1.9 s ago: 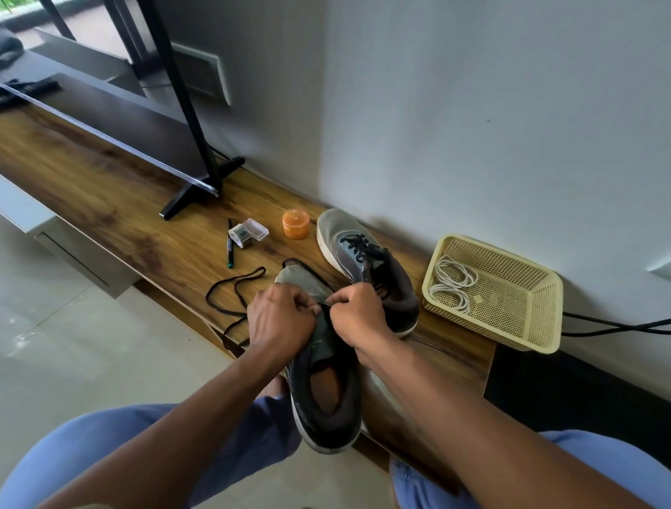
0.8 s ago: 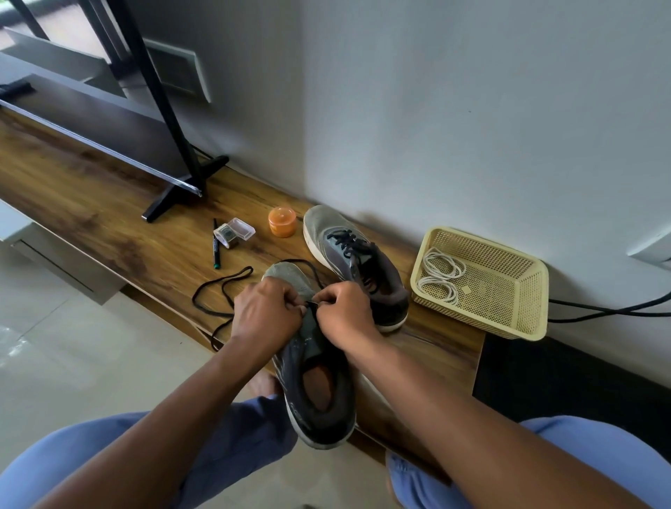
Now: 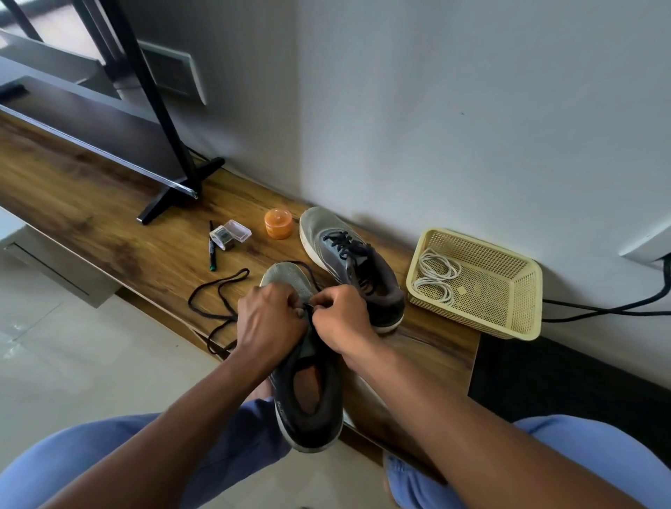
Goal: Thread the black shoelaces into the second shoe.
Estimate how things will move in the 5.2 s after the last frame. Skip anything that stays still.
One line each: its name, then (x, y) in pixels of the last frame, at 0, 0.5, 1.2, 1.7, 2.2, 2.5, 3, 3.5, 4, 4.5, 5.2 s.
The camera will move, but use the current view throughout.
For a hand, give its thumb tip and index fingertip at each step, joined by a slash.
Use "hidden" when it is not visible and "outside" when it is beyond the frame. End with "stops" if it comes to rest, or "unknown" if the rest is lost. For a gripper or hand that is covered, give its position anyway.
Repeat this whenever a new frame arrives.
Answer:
grey and black sneaker: (303, 354) (304, 353) (298, 352) (290, 354) (297, 347) (294, 345) (295, 346) (289, 346) stops
black shoelace: (217, 299) (218, 299) (216, 298) (215, 288) (318, 283) (326, 275) (327, 291) (313, 300) (367, 198) (335, 308) (271, 286)
left hand: (294, 309)/(296, 313) (295, 306)/(298, 310) (290, 301)/(299, 297) (295, 309)/(321, 294) (300, 310)/(317, 290) (308, 298)/(321, 290) (316, 301)/(325, 288) (308, 303)/(322, 291) (312, 300)/(322, 299) (316, 293)/(327, 286) (266, 309)/(268, 295)
right hand: (316, 311)/(308, 305) (317, 311)/(310, 307) (316, 298)/(311, 301) (317, 296)/(318, 294) (353, 218)/(345, 220) (323, 221)/(329, 230) (331, 290)/(329, 263) (324, 290)/(326, 298) (430, 88)/(428, 90) (336, 267)/(364, 274) (323, 289)/(318, 281)

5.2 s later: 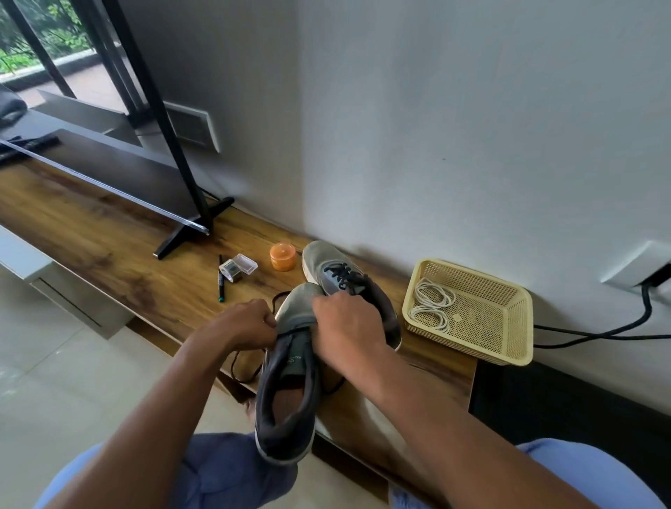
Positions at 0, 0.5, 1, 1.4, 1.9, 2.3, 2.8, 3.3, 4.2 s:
black shoelace: (275, 315) (284, 305) (281, 291) (283, 295) (293, 317) (293, 281) (345, 340) (340, 366) (300, 331)
left hand: (270, 338)/(273, 324) (299, 280)/(295, 274) (290, 256)/(293, 242) (298, 256)/(305, 244) (270, 273)/(274, 263) (263, 304)/(267, 308) (306, 296)/(311, 294) (330, 331)/(331, 338) (287, 325)/(283, 324)
right hand: (323, 317)/(319, 309) (277, 313)/(289, 322) (286, 297)/(297, 288) (278, 286)/(282, 290) (279, 278)/(267, 294) (343, 206)/(331, 229) (352, 199)/(332, 227) (323, 315)/(308, 310) (299, 323)/(301, 322)

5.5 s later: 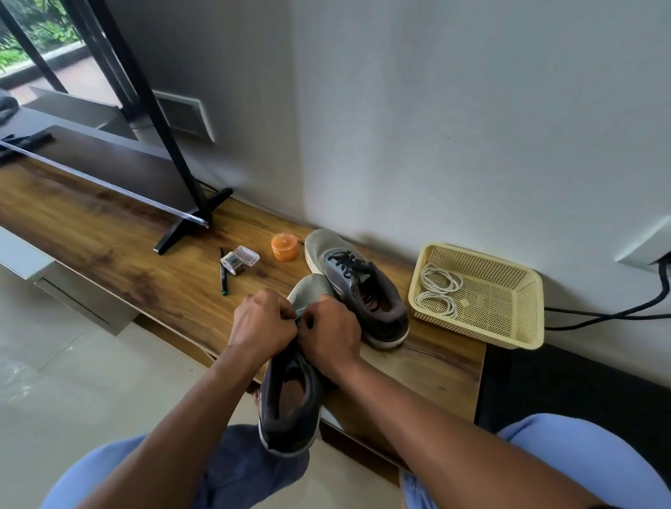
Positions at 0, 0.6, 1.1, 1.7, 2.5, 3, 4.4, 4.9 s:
black shoelace: (298, 321) (299, 321) (297, 316) (292, 303) (281, 308) (262, 306) (286, 323) (296, 319)
left hand: (284, 321)/(298, 318) (296, 319)/(301, 318) (291, 308)/(292, 313) (276, 291)/(283, 290) (296, 227)/(304, 232) (270, 209)/(274, 220) (294, 310)/(279, 307) (283, 317)/(276, 318)
right hand: (304, 313)/(308, 326) (305, 320)/(308, 334) (302, 310)/(303, 319) (285, 312)/(298, 315) (274, 315)/(291, 301) (280, 313)/(283, 309) (280, 327)/(291, 315) (281, 326)/(293, 316)

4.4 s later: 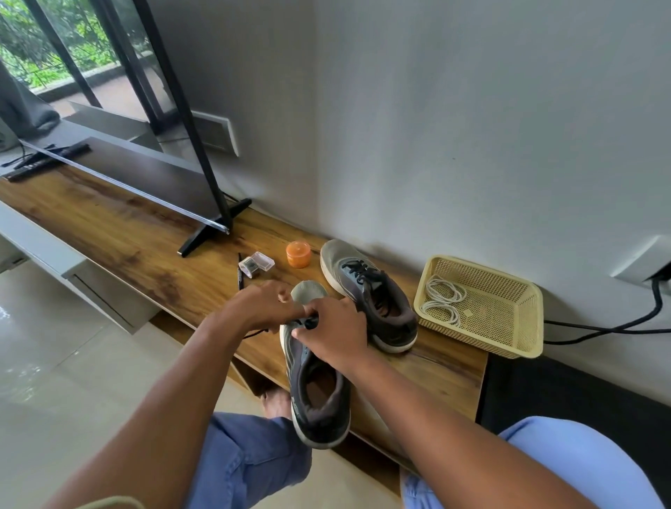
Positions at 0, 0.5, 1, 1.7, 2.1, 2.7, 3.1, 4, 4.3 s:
black shoelace: (299, 322) (307, 320) (300, 297) (323, 301) (290, 276) (303, 280) (306, 283) (329, 298) (333, 296)
left hand: (307, 310)/(293, 308) (295, 317)/(289, 319) (291, 285)/(285, 292) (339, 312)/(344, 304) (287, 288)/(279, 293) (309, 268)/(306, 279) (300, 282)/(294, 280) (316, 260)/(302, 212) (318, 267)/(299, 203)
right hand: (293, 326)/(303, 316) (294, 325)/(305, 317) (324, 311)/(315, 311) (334, 292)/(335, 280) (353, 222)/(340, 223) (358, 253)/(351, 255) (354, 248)/(342, 245) (317, 253)/(315, 242) (317, 248)/(316, 241)

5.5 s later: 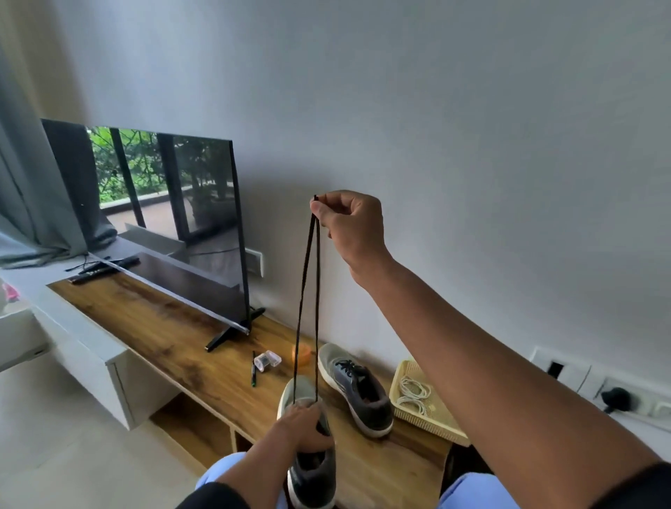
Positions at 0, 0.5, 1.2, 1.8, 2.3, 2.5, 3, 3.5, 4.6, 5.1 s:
grey and black sneaker: (309, 451) (308, 413) (311, 420) (311, 437) (312, 436) (312, 436) (313, 436) (313, 433) (315, 416) (315, 416)
black shoelace: (309, 310) (324, 290) (325, 284) (326, 287) (330, 292) (330, 289) (335, 289) (336, 296) (333, 388) (312, 387)
left hand: (337, 438)/(317, 412) (337, 426)/(321, 389) (338, 434)/(325, 398) (337, 436)/(322, 400) (338, 438)/(323, 401) (337, 437)/(322, 398) (338, 437)/(325, 401) (339, 433)/(326, 400) (333, 358)/(339, 350) (262, 377)/(256, 372)
right hand: (314, 205)/(313, 208) (336, 168)/(337, 172) (340, 160)/(338, 162) (344, 160)/(343, 163) (355, 161)/(353, 164) (357, 158)/(355, 161) (363, 163)/(360, 168) (362, 181)/(359, 184) (334, 348)/(334, 345) (344, 355)/(338, 353)

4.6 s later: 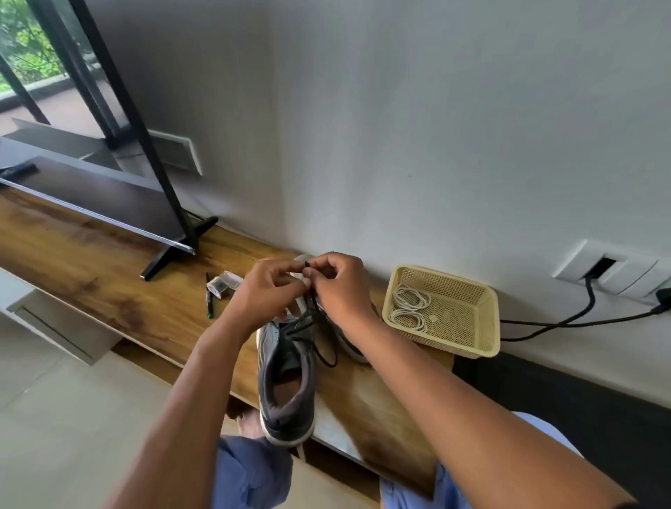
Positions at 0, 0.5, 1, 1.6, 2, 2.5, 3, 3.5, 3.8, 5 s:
black shoelace: (308, 323) (280, 322) (287, 328) (278, 324) (275, 326) (274, 329) (275, 329) (263, 326) (250, 322) (243, 323)
left hand: (304, 285)/(312, 273) (210, 317)/(201, 311) (279, 330)/(268, 328) (268, 334)/(265, 330) (266, 341)/(264, 332) (266, 339)/(268, 332) (259, 338)/(265, 336) (256, 331)/(262, 328) (240, 317)/(253, 313) (227, 319)/(220, 322)
right hand: (305, 269)/(304, 265) (320, 278)/(312, 276) (310, 310)/(296, 293) (288, 319)/(284, 321) (290, 320)/(282, 313) (291, 321)/(288, 324) (293, 328)/(289, 331) (264, 329)/(269, 329) (263, 328)/(266, 331) (269, 340)/(272, 328)

